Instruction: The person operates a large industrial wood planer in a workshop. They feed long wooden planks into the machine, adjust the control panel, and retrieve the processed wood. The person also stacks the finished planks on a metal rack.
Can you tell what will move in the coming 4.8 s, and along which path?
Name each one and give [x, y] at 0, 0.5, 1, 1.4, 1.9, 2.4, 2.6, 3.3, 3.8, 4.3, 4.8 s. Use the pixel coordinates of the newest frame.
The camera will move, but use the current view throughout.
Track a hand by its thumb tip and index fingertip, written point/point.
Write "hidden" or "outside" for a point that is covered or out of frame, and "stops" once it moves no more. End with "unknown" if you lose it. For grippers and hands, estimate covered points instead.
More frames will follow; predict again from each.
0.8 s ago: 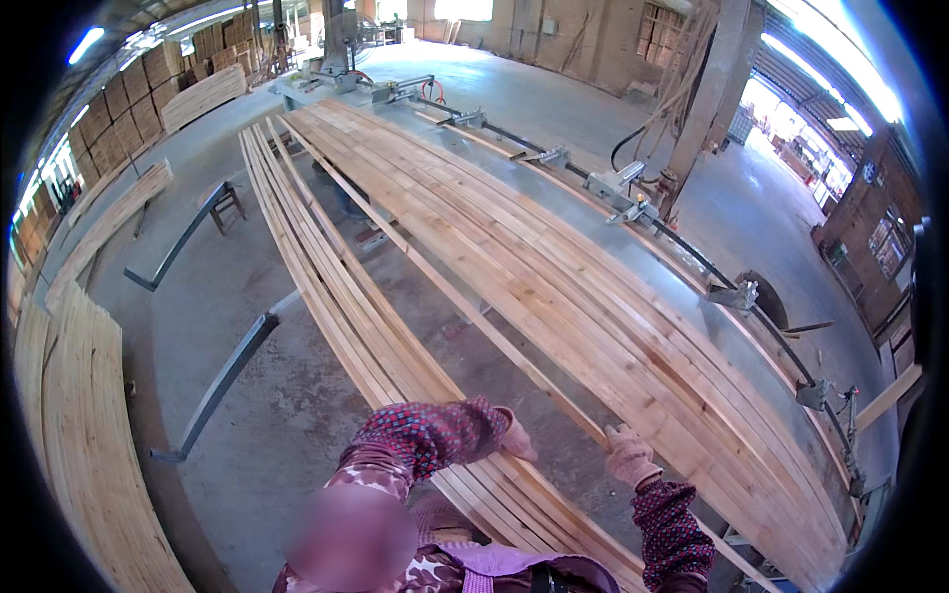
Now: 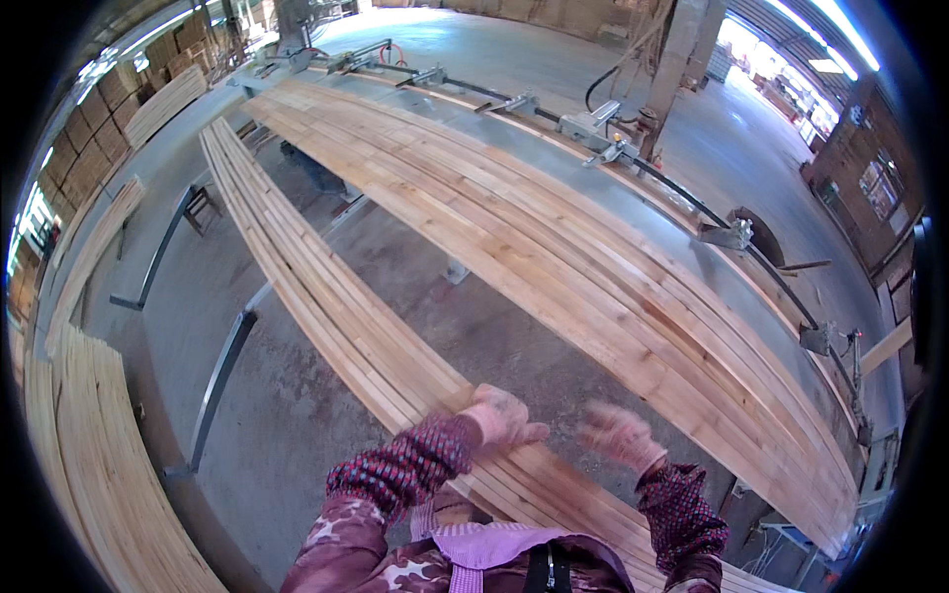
long thin wooden strip: [512, 282] [512, 282] [594, 345] [564, 430] [547, 426] [547, 426] [547, 426] hidden hidden hidden hidden
long thin wooden strip: [467, 390] [519, 400] [543, 434] [543, 434] hidden hidden hidden hidden hidden hidden hidden
long thin wooden strip: hidden hidden [596, 325] [596, 325] [582, 387] [569, 388] [574, 391] [563, 377] [546, 356] stops
long thin wooden strip: hidden hidden [595, 354] [595, 354] [595, 354] [591, 354] [581, 379] [570, 367] [552, 341] stops
long thin wooden strip: hidden hidden [606, 333] [606, 333] [606, 333] [606, 333] [606, 333] [583, 358] [556, 328] stops
long thin wooden strip: hidden hidden [605, 307] [605, 307] [605, 307] [605, 307] [605, 307] [605, 307] [576, 315] [558, 327] [524, 319]
long thin wooden strip: hidden hidden [611, 285] [611, 285] [611, 285] [611, 285] [611, 285] [611, 285] [611, 285] [589, 265] [527, 318]
left hand: [542, 433]/[518, 426] [546, 423]/[542, 378] [547, 417]/[545, 379] [533, 416]/[521, 399] [553, 382]/[571, 352] [559, 390]/[563, 359] [567, 383]/[568, 349] [576, 384]/[585, 337] [567, 374]/[592, 319] [570, 387]/[597, 335] [564, 389]/[593, 334]
right hand: [578, 439]/[590, 417] [574, 448]/[577, 439] [618, 386]/[626, 383] [576, 445]/[578, 437] [598, 410]/[601, 407] [617, 371]/[620, 367] [614, 387]/[611, 380] [630, 376]/[631, 371] [627, 360]/[632, 362] [639, 318]/[651, 300] [630, 314]/[640, 291]

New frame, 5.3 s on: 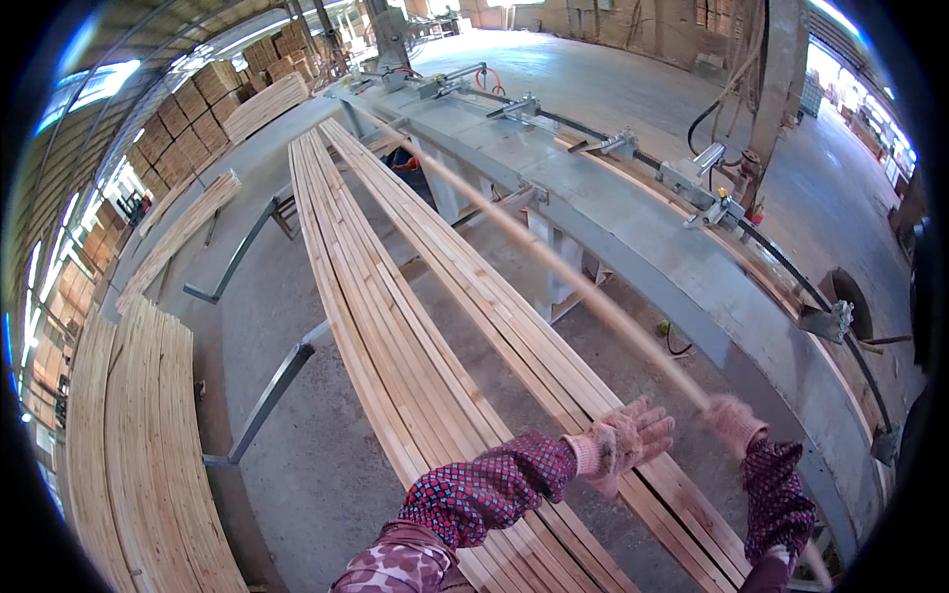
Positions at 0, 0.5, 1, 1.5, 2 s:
long thin wooden strip: [571, 427] [611, 465] [615, 491] stops
long thin wooden strip: [578, 418] [621, 454] [626, 484] stops
long thin wooden strip: [586, 411] [628, 443] [635, 477] stops
long thin wooden strip: [593, 403] [636, 433] [645, 469] stops
long thin wooden strip: [601, 394] [643, 424] [653, 462] stops
long thin wooden strip: [623, 326] [649, 398] [640, 408] [641, 397] [640, 397]
left hand: [617, 490]/[664, 433] [611, 485]/[665, 431] [568, 464]/[621, 420] [571, 460]/[624, 411] unknown
right hand: [705, 414]/[711, 412] [657, 459]/[680, 438] [631, 543]/[690, 486] [631, 530]/[686, 487] [631, 526]/[686, 480]

